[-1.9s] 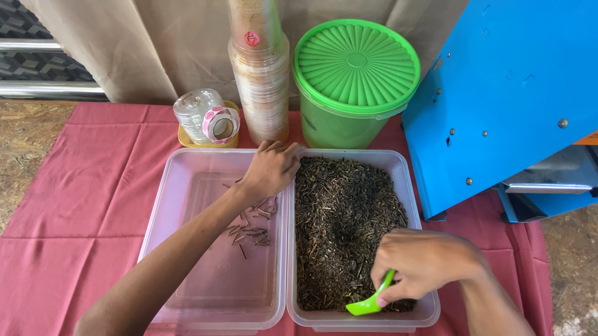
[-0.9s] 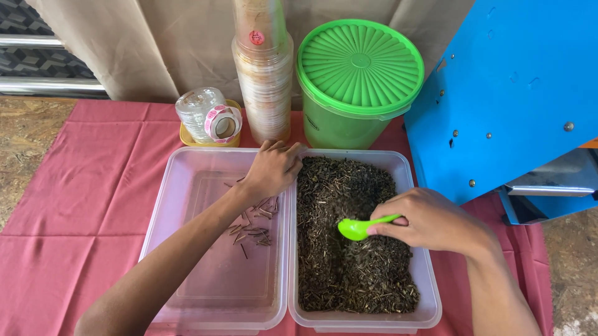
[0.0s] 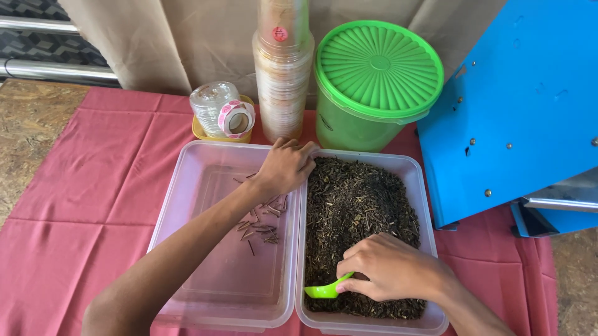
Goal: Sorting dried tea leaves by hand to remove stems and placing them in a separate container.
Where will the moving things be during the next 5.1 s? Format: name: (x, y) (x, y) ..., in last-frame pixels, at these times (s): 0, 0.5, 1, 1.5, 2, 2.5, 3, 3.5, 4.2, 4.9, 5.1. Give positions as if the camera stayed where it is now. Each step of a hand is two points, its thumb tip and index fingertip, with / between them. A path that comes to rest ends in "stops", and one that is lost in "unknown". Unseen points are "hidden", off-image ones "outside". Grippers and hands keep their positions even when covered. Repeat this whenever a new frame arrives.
green plastic spoon: (328, 290) (327, 247) (357, 224) (353, 187) (321, 189) (356, 191) (386, 175) (378, 180) (344, 199) (360, 159) (362, 151)
left hand: (313, 161)/(313, 153) (313, 162)/(313, 152) (313, 162)/(310, 153) (314, 162)/(313, 152) (314, 161)/(310, 156) (312, 161)/(308, 159) (311, 161)/(310, 152) (311, 160)/(310, 153) (311, 159)/(307, 158) (318, 155)/(323, 155) (324, 155)/(334, 151)
right hand: (336, 290)/(344, 286) (333, 251)/(352, 248) (368, 226)/(377, 227) (369, 199)/(355, 174) (335, 190)/(322, 183) (373, 192)/(350, 184) (405, 175)/(400, 168) (392, 185)/(386, 174) (367, 195)/(352, 192) (382, 162)/(369, 155) (386, 154)/(372, 151)

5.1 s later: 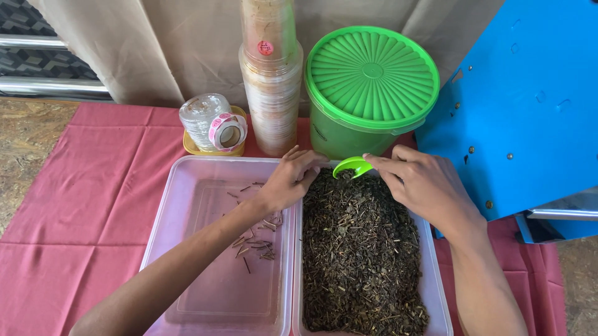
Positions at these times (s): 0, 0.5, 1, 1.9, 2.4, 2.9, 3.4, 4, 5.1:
green plastic spoon: (358, 165) (362, 184) (378, 194) (385, 239) (367, 240) (347, 222) (335, 222) (332, 208) (371, 183)
thin brown tea stem: hidden hidden hidden (341, 177) (340, 190) (341, 181) (340, 180) (340, 181) (338, 170)
left hand: (319, 169)/(330, 164) (323, 187)/(330, 178) (330, 199)/(335, 192) (338, 184)/(342, 178) (334, 195)/(340, 187) (334, 190)/(341, 181) (334, 189)/(340, 180) (334, 188)/(339, 181) (330, 177)/(335, 154)
right hand: (382, 168)/(368, 165) (382, 179)/(366, 176) (394, 188)/(390, 185) (405, 228)/(392, 226) (378, 249)/(382, 244) (363, 225)/(357, 211) (351, 225)/(341, 206) (349, 216)/(331, 195) (385, 195)/(385, 186)

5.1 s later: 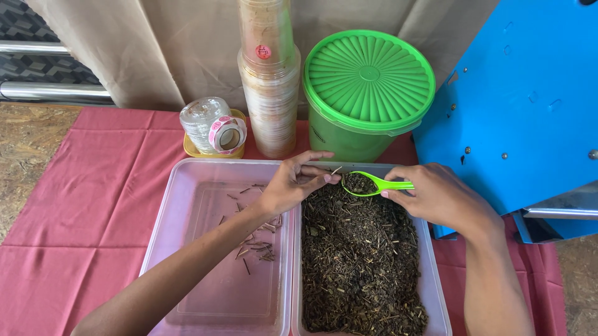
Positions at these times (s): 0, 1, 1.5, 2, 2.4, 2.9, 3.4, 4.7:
green plastic spoon: (369, 184) (385, 189) (380, 175) (383, 187) (366, 190) (357, 190) (343, 191) (355, 189)
thin brown tea stem: (336, 171) (336, 171) (336, 171) (331, 169) (332, 170) (333, 175) (335, 176) (341, 191)
left hand: (329, 178)/(334, 156) (330, 179)/(337, 169) (330, 180)/(336, 170) (327, 177)/(333, 169) (327, 178)/(333, 169) (326, 180)/(337, 170) (328, 181)/(339, 171) (327, 195)/(340, 186)
right hand: (383, 195)/(383, 187) (412, 192)/(386, 184) (414, 182)/(390, 164) (406, 187)/(398, 171) (385, 188)/(377, 178) (380, 191)/(388, 209) (360, 185)/(371, 204) (373, 185)/(371, 184)

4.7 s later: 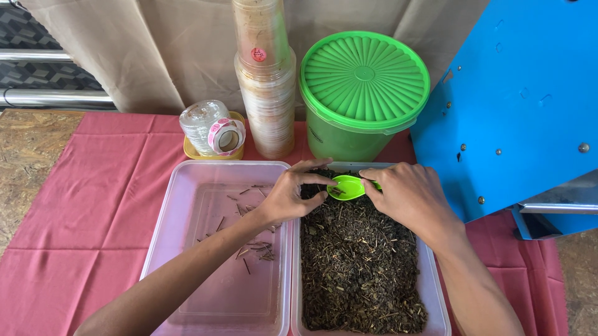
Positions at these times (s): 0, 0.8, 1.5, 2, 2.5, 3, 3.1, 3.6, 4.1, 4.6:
green plastic spoon: (351, 188) (353, 189) (351, 190) (352, 190) (351, 190) (352, 189) (354, 187) (358, 182) (361, 186) (346, 217)
left hand: (324, 193)/(336, 184) (332, 204)/(335, 196) (333, 205)/(336, 199) (334, 206)/(336, 199) (334, 205)/(338, 199) (333, 199)/(336, 196) (332, 199)/(334, 195) (329, 197)/(331, 193) (326, 192)/(329, 188) (326, 192)/(328, 190)
right hand: (369, 183)/(367, 183) (368, 185)/(365, 181) (366, 185)/(363, 181) (366, 186)/(363, 182) (365, 186)/(362, 181) (370, 184)/(365, 179) (372, 182)/(367, 177) (377, 176)/(371, 178) (383, 181)/(383, 186) (358, 220)/(360, 222)

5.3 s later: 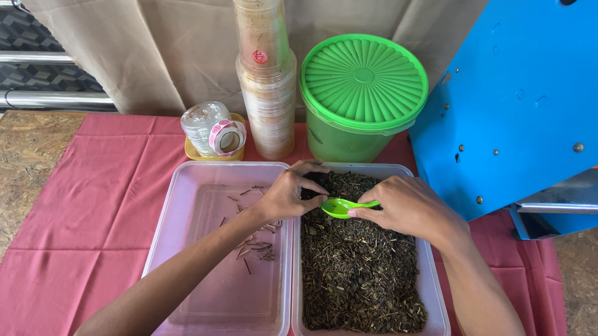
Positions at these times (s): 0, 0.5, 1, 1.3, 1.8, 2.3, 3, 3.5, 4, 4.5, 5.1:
green plastic spoon: (345, 207) (347, 207) (352, 208) (349, 208) (348, 204) (351, 201) (353, 199) (351, 201) (344, 196) (311, 203) (284, 193)
thin brown tea stem: (330, 197) (331, 196) (329, 199) (333, 203) (334, 202) (338, 204) (339, 203) (339, 203) (331, 198) (297, 205) (271, 193)
left hand: (325, 198)/(326, 196) (327, 196)/(327, 194) (325, 198)/(325, 196) (327, 200)/(328, 199) (326, 200)/(331, 196) (320, 206)/(334, 197) (324, 202)/(328, 197) (325, 201)/(328, 197) (316, 198)/(320, 195) (269, 204)/(273, 203) (247, 197)/(251, 194)
right hand: (356, 211)/(359, 209) (361, 212)/(366, 211) (366, 208)/(372, 213) (360, 212)/(371, 219) (363, 204)/(369, 206) (369, 204)/(375, 208) (370, 202)/(374, 205) (370, 202)/(373, 204) (358, 202)/(360, 197) (327, 208)/(325, 198) (307, 199)/(298, 184)

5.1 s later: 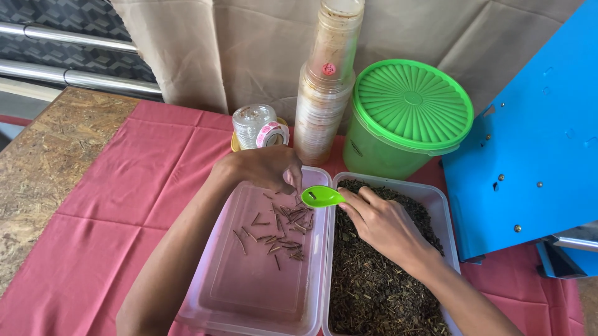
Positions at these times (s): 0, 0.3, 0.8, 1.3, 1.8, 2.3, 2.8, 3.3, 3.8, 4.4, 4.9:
green plastic spoon: (325, 196) (324, 192) (343, 190) (393, 178) (428, 192) (425, 189) (414, 192) (407, 195) (394, 198) (441, 277) (413, 258)
left hand: (295, 194)/(296, 193) (295, 196)/(294, 188) (306, 193)/(311, 192) (349, 202)/(349, 200) (364, 195)/(352, 196) (352, 173)/(338, 200) (352, 169)/(345, 203) (363, 166)/(352, 197) (366, 172)/(351, 200) (367, 183)/(341, 193) (366, 184)/(342, 199)
right hand: (347, 205)/(339, 190) (357, 209)/(339, 190) (365, 195)/(358, 187) (408, 178)/(403, 178) (441, 177)/(440, 191) (428, 182)/(432, 196) (415, 192)/(408, 196) (418, 207)/(406, 199) (421, 209)/(402, 193) (464, 282)/(452, 282) (416, 259)/(418, 262)

